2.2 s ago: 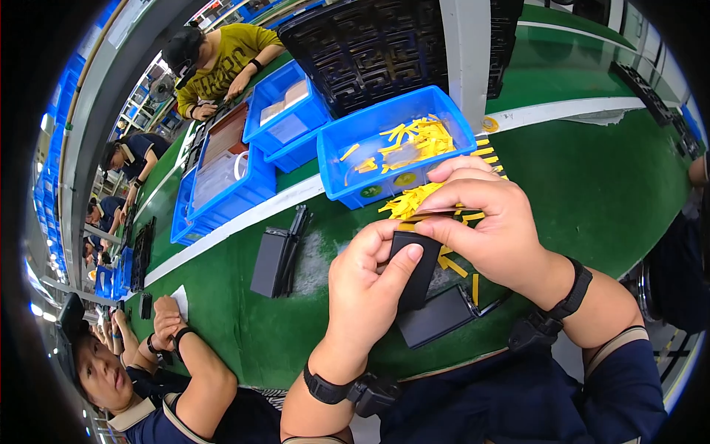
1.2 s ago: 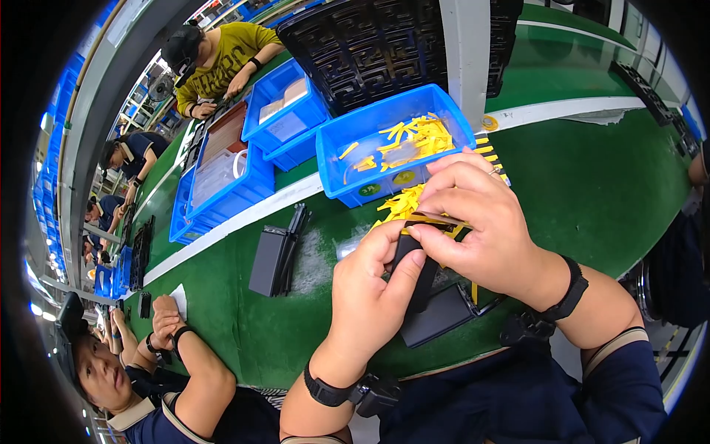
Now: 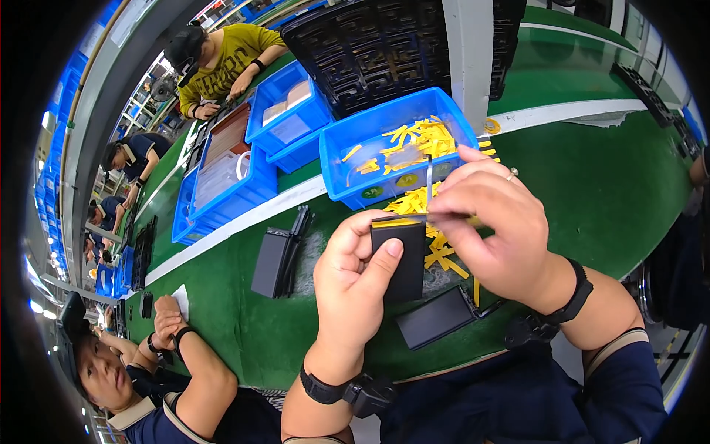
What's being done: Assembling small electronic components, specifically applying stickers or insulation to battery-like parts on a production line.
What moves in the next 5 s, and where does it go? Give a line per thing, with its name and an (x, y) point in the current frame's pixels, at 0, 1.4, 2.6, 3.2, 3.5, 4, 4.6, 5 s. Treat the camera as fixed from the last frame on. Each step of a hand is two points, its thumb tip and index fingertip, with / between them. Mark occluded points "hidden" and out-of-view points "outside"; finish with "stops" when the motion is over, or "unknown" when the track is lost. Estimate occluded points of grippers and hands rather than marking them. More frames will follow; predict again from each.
black flat battery with wire lead: (399, 259) (393, 253) (400, 262) (291, 246) (272, 263) (272, 263) (272, 263) hidden
black flat battery with wire lead: (435, 317) (435, 317) (435, 317) (435, 317) (435, 317) (435, 317) (411, 270) (412, 270)
clear sheet of yellow and black stickers: (453, 219) (447, 234) (442, 157) (441, 177) (414, 220) (437, 193) (440, 221) (435, 226)
left hand: (400, 243)/(391, 209) (396, 239)/(382, 216) (384, 233)/(390, 224) (276, 222)/(278, 213) (367, 234)/(357, 207) (408, 269)/(393, 247) (413, 248)/(406, 233) (415, 251)/(408, 232)
right hand: (440, 219)/(441, 214) (438, 234)/(441, 222) (441, 179)/(428, 175) (446, 189)/(427, 156) (423, 228)/(400, 178) (434, 200)/(432, 189) (428, 229)/(426, 218) (426, 233)/(426, 221)

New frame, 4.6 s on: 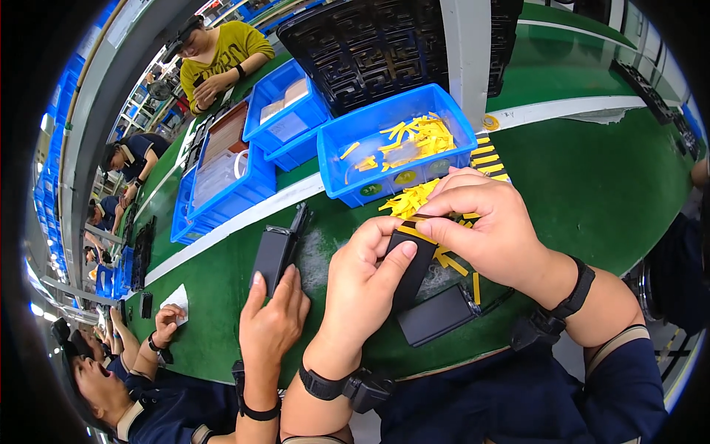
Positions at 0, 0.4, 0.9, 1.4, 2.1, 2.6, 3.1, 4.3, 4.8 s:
black flat battery with wire lead: (409, 266) (410, 267) (402, 265) (395, 264) (392, 257) (396, 257) (395, 257) (397, 264) (397, 263)
clear sheet of yellow and black stickers: (438, 218) (433, 223) (416, 222) (398, 260) (440, 212) (402, 258) (397, 260) (444, 144) (439, 156)
left hand: (412, 244)/(405, 229) (414, 247)/(407, 229) (402, 244)/(397, 223) (395, 238)/(396, 216) (386, 237)/(386, 209) (390, 235)/(390, 211) (410, 253)/(395, 202) (376, 233)/(390, 225) (376, 230)/(391, 220)
right hand: (426, 226)/(424, 214) (425, 229)/(424, 218) (430, 233)/(434, 221) (430, 240)/(427, 240) (435, 217)/(435, 211) (428, 241)/(421, 236) (427, 242)/(425, 243) (445, 183)/(427, 156) (437, 179)/(422, 175)

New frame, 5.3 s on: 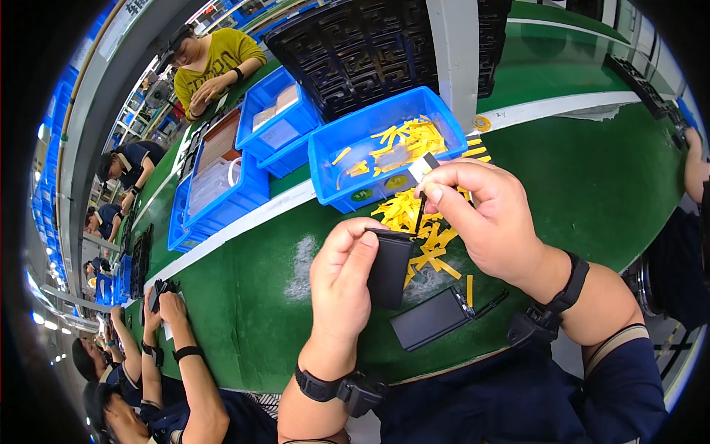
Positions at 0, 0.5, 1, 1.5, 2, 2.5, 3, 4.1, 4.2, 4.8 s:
black flat battery with wire lead: (388, 269) (284, 277) stops
black flat battery with wire lead: (428, 319) (428, 319) (428, 319) (428, 319) (405, 271) (402, 271) (389, 266) stops
clear sheet of yellow and black stickers: (424, 168) (395, 228) (407, 214) (417, 202) (422, 226) (420, 229) (405, 226) hidden hidden hidden
left hand: (366, 233)/(380, 224) (376, 245)/(365, 212) (379, 236)/(372, 216) (362, 249)/(354, 234) (413, 257)/(409, 242) (411, 256)/(405, 239) (396, 248)/(392, 229) (396, 247)/(384, 216) (385, 242)/(378, 219) (388, 242)/(379, 217)
right hand: (434, 189)/(419, 187) (416, 236)/(382, 183) (413, 216)/(412, 213) (421, 205)/(414, 198) (418, 227)/(413, 220) (419, 226)/(417, 221) (419, 233)/(422, 223) (425, 231)/(424, 229) (428, 215)/(428, 211) (422, 223)/(427, 216)

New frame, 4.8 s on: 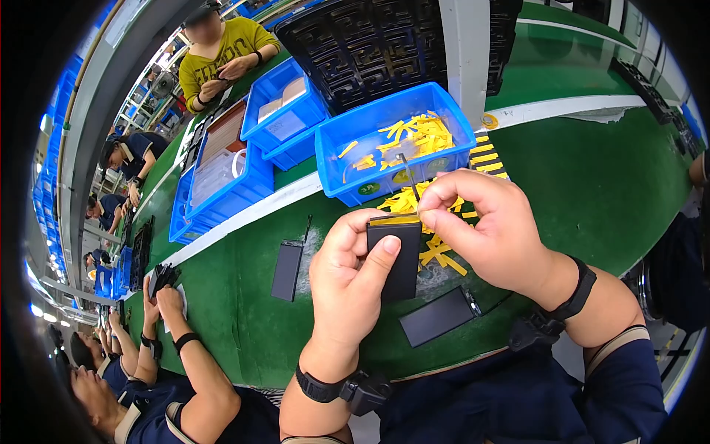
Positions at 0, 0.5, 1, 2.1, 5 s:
black flat battery with wire lead: (395, 258) (400, 254) (394, 265) (296, 259) (289, 265)
left hand: (394, 237)/(386, 212) (412, 244)/(398, 219) (371, 233)/(387, 227) (291, 230)/(289, 225) (627, 351)/(615, 275)
right hand: (430, 218)/(434, 211) (430, 227)/(438, 227) (442, 184)/(427, 161) (429, 203)/(413, 174) (643, 140)/(646, 134)

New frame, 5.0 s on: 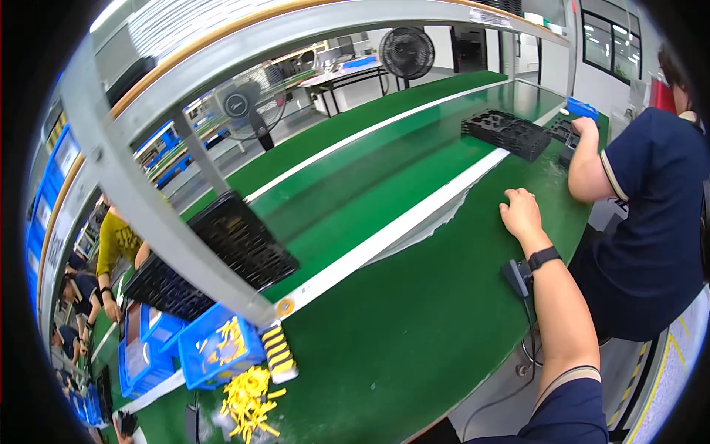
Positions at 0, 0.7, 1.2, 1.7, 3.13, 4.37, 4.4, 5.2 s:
stack of black flat batteries: hidden hidden (559, 161) (396, 339) outside stops
clear sheet of yellow and black stickers: (278, 351) (278, 351) (278, 351) (278, 351) (299, 334) (218, 382) (218, 383) (233, 409)
left hand: outside (351, 408)/(345, 387) (349, 427)/(341, 405) (330, 431)/(321, 392) outside/(268, 427) outside/(267, 440) outside/(266, 439) (230, 426)/(222, 410)
right hand: (503, 205)/(507, 194) (563, 153)/(569, 149) (562, 171)/(563, 157) (404, 363)/(398, 314) (303, 333)/(317, 333) (214, 391)/(209, 376) (215, 391)/(209, 376) (231, 413)/(217, 410)

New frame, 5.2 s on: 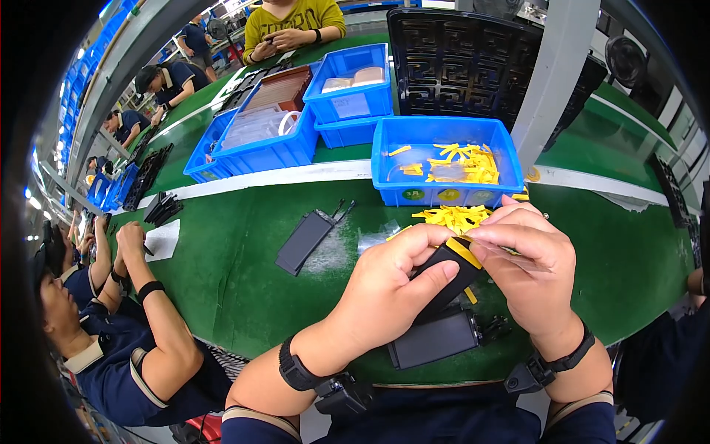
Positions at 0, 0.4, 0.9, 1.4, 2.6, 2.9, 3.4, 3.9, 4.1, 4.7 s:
black flat battery with wire lead: (446, 277) (445, 277) (445, 279) (441, 271) (439, 267) (439, 269) (426, 258) (430, 272) stops
clear sheet of yellow and black stickers: (501, 246) (500, 246) (488, 247) (509, 263) (519, 250) (514, 232) (491, 249) (497, 183) (503, 179) (494, 188)
left hand: (451, 269)/(449, 241) (451, 266)/(450, 240) (447, 272)/(447, 242) (440, 257)/(441, 234) (439, 251)/(438, 226) (438, 252)/(437, 227) (432, 249)/(428, 223) (422, 241)/(432, 237) (425, 247)/(434, 240) (428, 243)/(439, 239)
right hand: (478, 251)/(475, 237) (477, 249)/(478, 236) (468, 251)/(473, 237) (493, 249)/(496, 231) (487, 238)/(490, 232) (480, 239)/(488, 231) (478, 246)/(482, 235) (497, 219)/(503, 170) (498, 210)/(493, 188) (496, 212)/(487, 212)

